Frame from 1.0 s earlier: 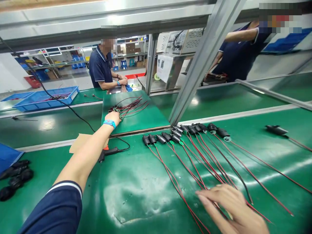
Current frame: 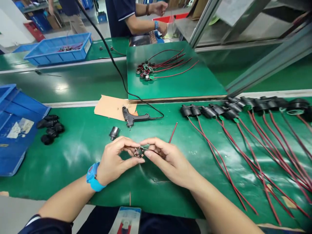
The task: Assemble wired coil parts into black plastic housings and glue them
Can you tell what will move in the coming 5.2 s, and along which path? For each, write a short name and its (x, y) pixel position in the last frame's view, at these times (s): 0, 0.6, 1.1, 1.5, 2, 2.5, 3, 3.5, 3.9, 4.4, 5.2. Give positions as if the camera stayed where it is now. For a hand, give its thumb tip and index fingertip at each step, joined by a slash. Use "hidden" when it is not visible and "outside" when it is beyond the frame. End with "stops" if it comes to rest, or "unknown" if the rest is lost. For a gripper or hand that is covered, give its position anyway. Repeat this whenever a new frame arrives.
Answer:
black hot glue gun: (131, 118) (131, 118) (131, 118) (131, 118) (131, 118) (131, 118) (131, 118) (131, 118) (131, 118) (131, 118) (137, 120)
coil with green circuit board and red wire: (139, 152) (146, 152) (157, 141) (147, 153) (144, 150) (146, 152) (148, 153) (149, 155) (143, 150) (136, 152) (118, 139)
black plastic housing: (114, 133) (122, 137) (132, 143) (139, 155) (139, 152) (139, 152) (142, 154) (145, 155) (140, 151) (127, 154) (112, 143)
left hand: (144, 160)/(140, 147) (134, 152)/(124, 132) (136, 152)/(135, 135) (144, 162)/(145, 147) (144, 160)/(146, 146) (144, 158)/(146, 146) (145, 158)/(149, 148) (146, 160)/(154, 149) (140, 157)/(148, 144) (144, 156)/(140, 147) (122, 142)/(119, 135)
right hand: (146, 152)/(139, 145) (143, 157)/(141, 149) (153, 146)/(153, 137) (144, 157)/(142, 148) (154, 150)/(157, 154) (146, 159)/(148, 142) (149, 153)/(145, 143) (149, 159)/(145, 143) (149, 150)/(153, 152) (145, 158)/(142, 156) (147, 124)/(140, 114)

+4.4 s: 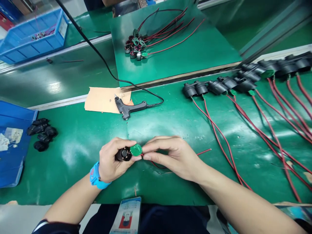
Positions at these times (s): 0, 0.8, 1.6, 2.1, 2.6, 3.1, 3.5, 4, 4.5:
black hot glue gun: (126, 109) (131, 112) (153, 139) (153, 140) (144, 131) (119, 110) stops
coil with green circuit board and red wire: (132, 151) (111, 138) (112, 143) (112, 142) (111, 144) (111, 142) (117, 143) (122, 144) (125, 144)
black plastic housing: (123, 154) (104, 143) (106, 147) (106, 147) (104, 149) (104, 148) (110, 149) (119, 146) (124, 144)
left hand: (142, 155)/(136, 145) (116, 140)/(111, 133) (119, 143)/(114, 136) (119, 143)/(113, 136) (117, 144)/(112, 137) (117, 144)/(112, 137) (123, 150)/(118, 136) (127, 149)/(124, 133) (127, 148)/(130, 137)
right hand: (143, 157)/(139, 154) (143, 115)/(134, 104) (149, 129)/(141, 120) (152, 130)/(144, 124) (150, 124)/(146, 112) (130, 118)/(125, 109) (124, 145)/(124, 142) (134, 145)/(126, 143) (133, 153)/(127, 145)

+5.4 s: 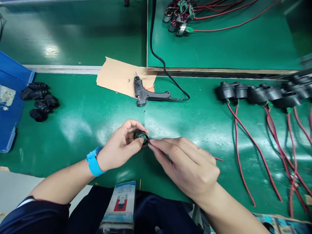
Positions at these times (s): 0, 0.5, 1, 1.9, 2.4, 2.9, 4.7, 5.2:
coil with green circuit board and red wire: (143, 138) (145, 141) (142, 146) (143, 142) (152, 152) (238, 200) outside hidden
black plastic housing: (140, 136) (143, 141) (140, 147) (140, 141) (150, 151) (235, 202) outside hidden
left hand: (145, 139)/(144, 132) (153, 158)/(157, 139) (154, 162)/(147, 151) (142, 144)/(154, 137) (152, 149)/(157, 145) (257, 175)/(231, 153) unknown
right hand: (154, 145)/(152, 143) (155, 147)/(149, 140) (150, 155)/(143, 151) (154, 147)/(153, 150) (197, 175)/(185, 176) outside/(250, 196) outside unknown

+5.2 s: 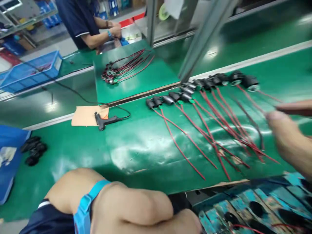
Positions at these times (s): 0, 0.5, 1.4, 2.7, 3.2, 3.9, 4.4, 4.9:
coil with green circuit board and red wire: hidden hidden (108, 131) (99, 154) (101, 154) (102, 151) (109, 141) (112, 138)
black plastic housing: hidden hidden (65, 148) (78, 141) (78, 141) (90, 141) (97, 141) (95, 146)
black plastic housing: hidden hidden (59, 144) (77, 150) stops

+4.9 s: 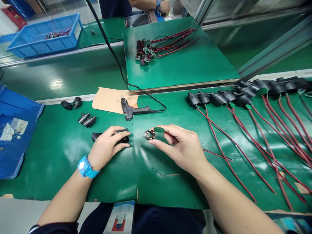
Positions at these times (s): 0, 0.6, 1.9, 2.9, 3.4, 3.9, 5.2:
black hot glue gun: (129, 110) (129, 110) (129, 110) (129, 110) (129, 110) (166, 118) (165, 137)
coil with green circuit board and red wire: (151, 134) (140, 152) (146, 151) (129, 146) (128, 143) (120, 137) (123, 139)
black plastic housing: (123, 138) (131, 151) (136, 153) (121, 149) (119, 147) (111, 141) (115, 143)
left hand: (128, 144)/(130, 134) (144, 159)/(139, 148) (148, 161)/(145, 152) (137, 150)/(131, 141) (135, 147)/(129, 139) (127, 140)/(121, 132) (129, 142)/(123, 133)
right hand: (151, 139)/(152, 130) (143, 157)/(139, 147) (142, 156)/(136, 142) (136, 152)/(135, 150) (147, 115)/(139, 104) (159, 126)/(162, 113) (161, 131)/(158, 126)

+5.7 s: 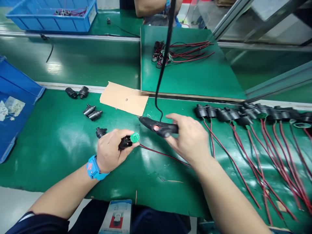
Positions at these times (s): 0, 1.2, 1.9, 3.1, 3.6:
black hot glue gun: (158, 127) (142, 111) stops
coil with green circuit board and red wire: (132, 139) (145, 142) (144, 148) (144, 146) (139, 147)
black plastic housing: (125, 142) (136, 148) (136, 154) (140, 145) (136, 145)
left hand: (138, 143)/(132, 133) (141, 153)/(144, 149) (143, 156)/(143, 150) (146, 154)/(150, 142) (141, 151)/(143, 144)
right hand: (161, 128)/(165, 117) (153, 147)/(150, 145) (153, 151)/(149, 151) (153, 160)/(149, 149) (150, 154)/(150, 151)

